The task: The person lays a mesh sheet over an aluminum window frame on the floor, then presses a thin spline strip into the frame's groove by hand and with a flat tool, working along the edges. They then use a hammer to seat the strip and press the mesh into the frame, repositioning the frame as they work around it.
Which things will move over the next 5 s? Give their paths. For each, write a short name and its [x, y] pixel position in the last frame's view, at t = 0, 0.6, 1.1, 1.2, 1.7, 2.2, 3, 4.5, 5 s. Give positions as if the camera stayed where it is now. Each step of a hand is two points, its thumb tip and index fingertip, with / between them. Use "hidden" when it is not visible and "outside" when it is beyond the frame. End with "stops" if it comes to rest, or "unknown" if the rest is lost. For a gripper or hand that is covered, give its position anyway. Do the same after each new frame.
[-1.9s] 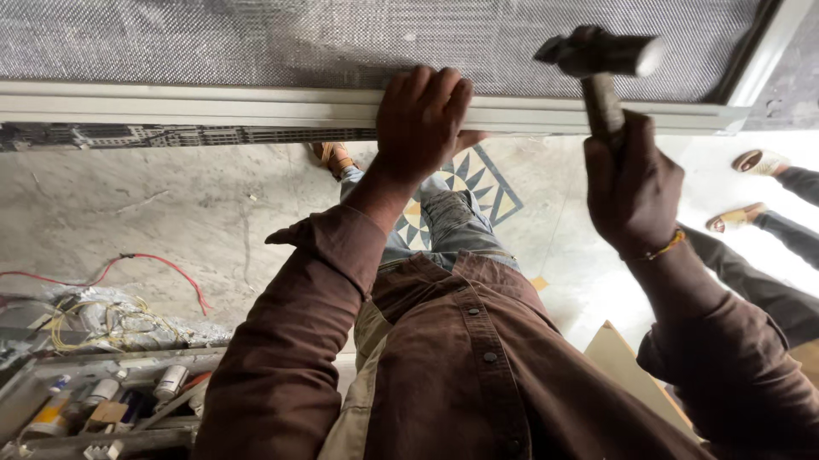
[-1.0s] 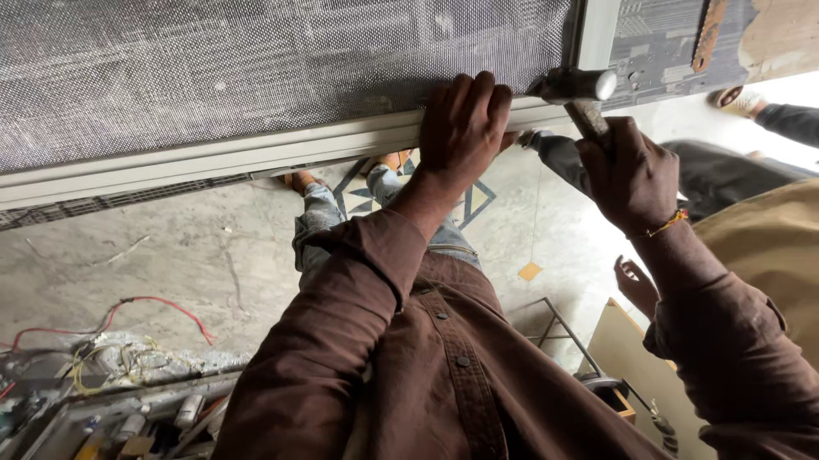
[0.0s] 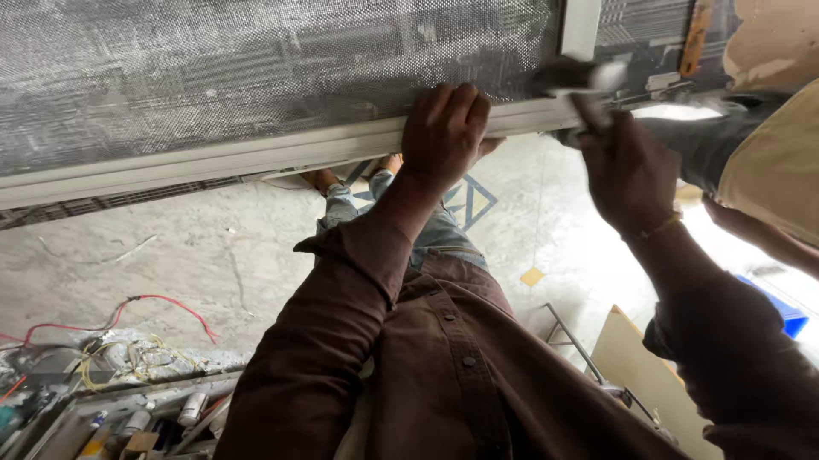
hammer with wooden handle: [592, 115] outside [767, 16] stops
aluminum window frame with mesh: [288, 77] outside outside outside outside outside outside outside hidden
long cream spline strip: hidden hidden outside outside outside outside [652, 74] outside outside
left hand: [498, 142]/[482, 101] [459, 146]/[449, 96] [307, 161]/[264, 119] [303, 158]/[258, 120] [301, 162]/[257, 121] [295, 166]/[271, 120] [124, 192]/outside unknown
right hand: [581, 138]/[602, 134] outside outside outside outside [675, 54]/[690, 19] [635, 175]/[686, 156] unknown

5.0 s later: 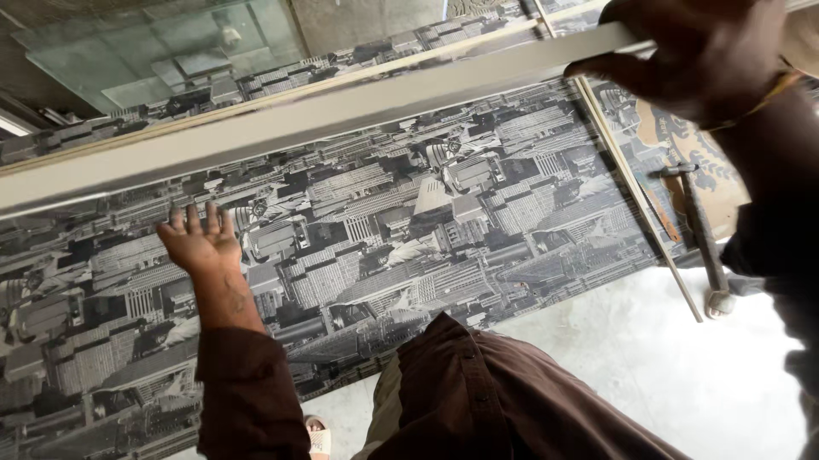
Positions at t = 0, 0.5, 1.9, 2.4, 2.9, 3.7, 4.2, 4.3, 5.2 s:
aluminum window frame with mesh: [358, 102] [347, 223] [353, 227] [384, 212] [384, 212] [333, 216] [336, 219] stops
long cream spline strip: [623, 172] [623, 172] [548, 151] [461, 298] [362, 298] [216, 334] [204, 338] [205, 329] [205, 358]
left hand: [153, 229]/[177, 208] [328, 321]/[339, 289] [445, 300]/[427, 302] [281, 342]/[270, 342] [291, 324]/[293, 319] [131, 376]/[125, 384] [142, 363]/[143, 372] stops
right hand: [597, 77]/[606, 39] [550, 251]/[546, 229] [640, 250]/[642, 247] [604, 254]/[595, 246] [397, 291]/[383, 281] [223, 330]/[212, 333] [203, 330]/[196, 337] [199, 324]/[196, 332] [212, 345]/[203, 349]

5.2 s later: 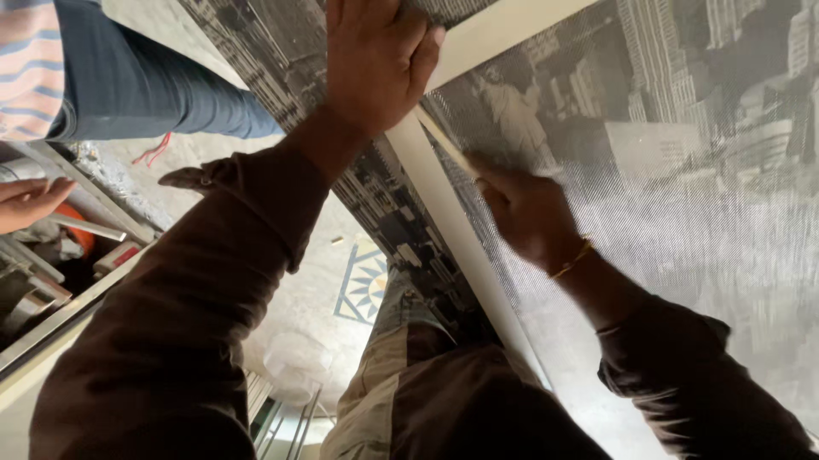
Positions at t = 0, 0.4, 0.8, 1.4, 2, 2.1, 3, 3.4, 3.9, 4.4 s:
aluminum window frame with mesh: [653, 204] [653, 220] [612, 229] [576, 175] [584, 164] [584, 163] [556, 200] [547, 210] [564, 225] [588, 244]
long cream spline strip: [461, 158] [450, 164] [533, 300] [548, 328] [546, 324] [545, 323] [547, 311] [537, 297] [549, 324] [573, 376]
left hand: [432, 34]/[421, 33] [426, 37]/[418, 31] [426, 139]/[425, 84] [377, 121]/[430, 68] [381, 121]/[429, 64] [383, 120]/[433, 63] [396, 146]/[441, 101] [409, 90]/[411, 82] [401, 93]/[406, 89] [413, 101]/[409, 102]
right hand: [487, 175]/[476, 150] [463, 187]/[459, 154] [524, 307]/[536, 295] [610, 432]/[634, 447] [576, 426]/[590, 438] [575, 425]/[588, 438] [399, 195]/[464, 171] [373, 114]/[426, 97] [371, 121]/[425, 100] [395, 168]/[447, 137]

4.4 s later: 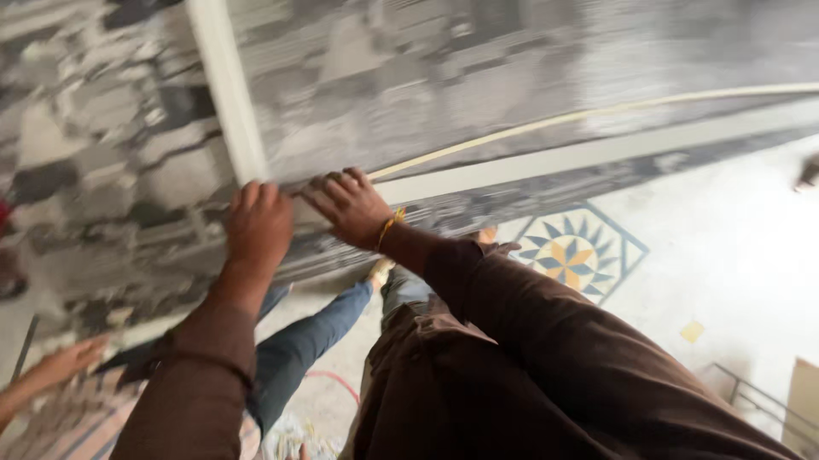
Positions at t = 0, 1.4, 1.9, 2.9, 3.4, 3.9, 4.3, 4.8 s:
hammer with wooden handle: hidden outside [440, 153] [379, 180] [402, 167] [392, 178] [421, 169] [463, 147]
aluminum window frame with mesh: [512, 70] [519, 27] [467, 86] [453, 84] [477, 87] [473, 85] [475, 81] [480, 85]
long cream spline strip: [576, 116] [576, 112] [525, 126] [494, 130] [509, 129] [506, 132] [511, 135] [549, 124]
left hand: [287, 202]/[285, 205] [353, 209]/[315, 174] [375, 218]/[331, 191] [379, 219]/[332, 192] [393, 216]/[356, 186] [400, 217]/[367, 189] [398, 218]/[365, 194] [407, 218]/[377, 190]
right hand: [323, 227]/[300, 187] outside [466, 173]/[441, 130] [412, 187]/[392, 147] [444, 196]/[421, 147] [435, 190]/[408, 148] [462, 187]/[441, 139] [491, 184]/[479, 129]

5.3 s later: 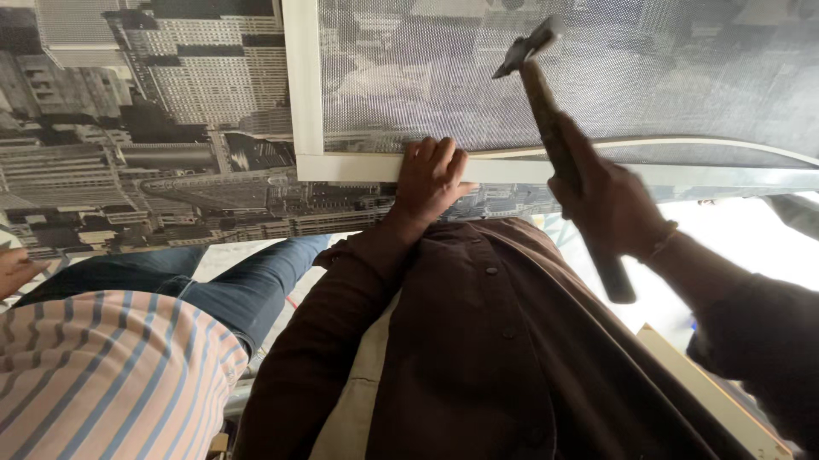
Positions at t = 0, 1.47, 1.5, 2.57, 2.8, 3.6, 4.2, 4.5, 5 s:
hammer with wooden handle: [563, 153] [631, 172] [628, 177] [634, 214] [658, 188] [710, 187] [745, 256] outside outside
aluminum window frame with mesh: [563, 79] [539, 94] [541, 91] [564, 92] [565, 89] [567, 81] [619, 48] [703, 45] [696, 64]
long cream spline strip: [595, 146] [574, 161] [576, 160] [614, 164] [597, 165] [606, 167] [610, 167] [683, 161] [673, 159]
left hand: [471, 187]/[458, 158] [514, 191]/[515, 168] [514, 191]/[514, 168] [550, 196]/[556, 166] [545, 195]/[549, 170] [538, 191]/[544, 168] [583, 192]/[588, 165] [674, 170]/[686, 148] [676, 164]/[679, 151]
right hand: [547, 195]/[545, 136] [606, 207]/[615, 152] [602, 213]/[607, 157] [630, 229]/[628, 179] [638, 213]/[640, 163] [685, 228]/[711, 184] [723, 256]/[737, 252] outside [783, 179]/[791, 174]

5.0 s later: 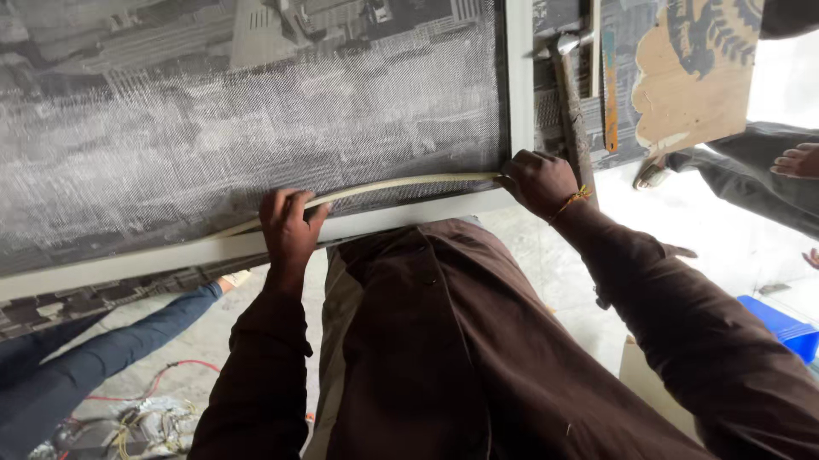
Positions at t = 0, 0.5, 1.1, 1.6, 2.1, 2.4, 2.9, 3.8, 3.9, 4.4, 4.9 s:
hammer with wooden handle: [573, 118] [573, 118] [573, 118] [573, 118] [573, 118] [573, 118] [573, 118] [580, 203] [572, 210] [563, 200] [557, 195]
aluminum window frame with mesh: [262, 109] [257, 137] [255, 140] [256, 140] [254, 147] [258, 148] [251, 146] [264, 134] [264, 134] [271, 140] [258, 141]
long cream spline strip: [314, 201] [321, 197] [324, 196] [328, 197] [330, 197] [333, 196] [330, 198] [313, 205] stops
left hand: [331, 202]/[313, 191] [335, 197]/[313, 189] [337, 194]/[315, 188] [337, 199]/[317, 191] [340, 201]/[318, 193] [341, 201]/[319, 194] [342, 200]/[320, 194] [416, 227]/[374, 179] stops
right hand: [497, 182]/[507, 174] [490, 181]/[503, 176] [511, 173]/[510, 161] [511, 178]/[506, 170] [509, 175]/[512, 177] [512, 177]/[511, 174] [530, 135]/[525, 138] [562, 213]/[575, 202] [555, 211]/[571, 207] [548, 208]/[565, 204] [551, 209]/[560, 201]

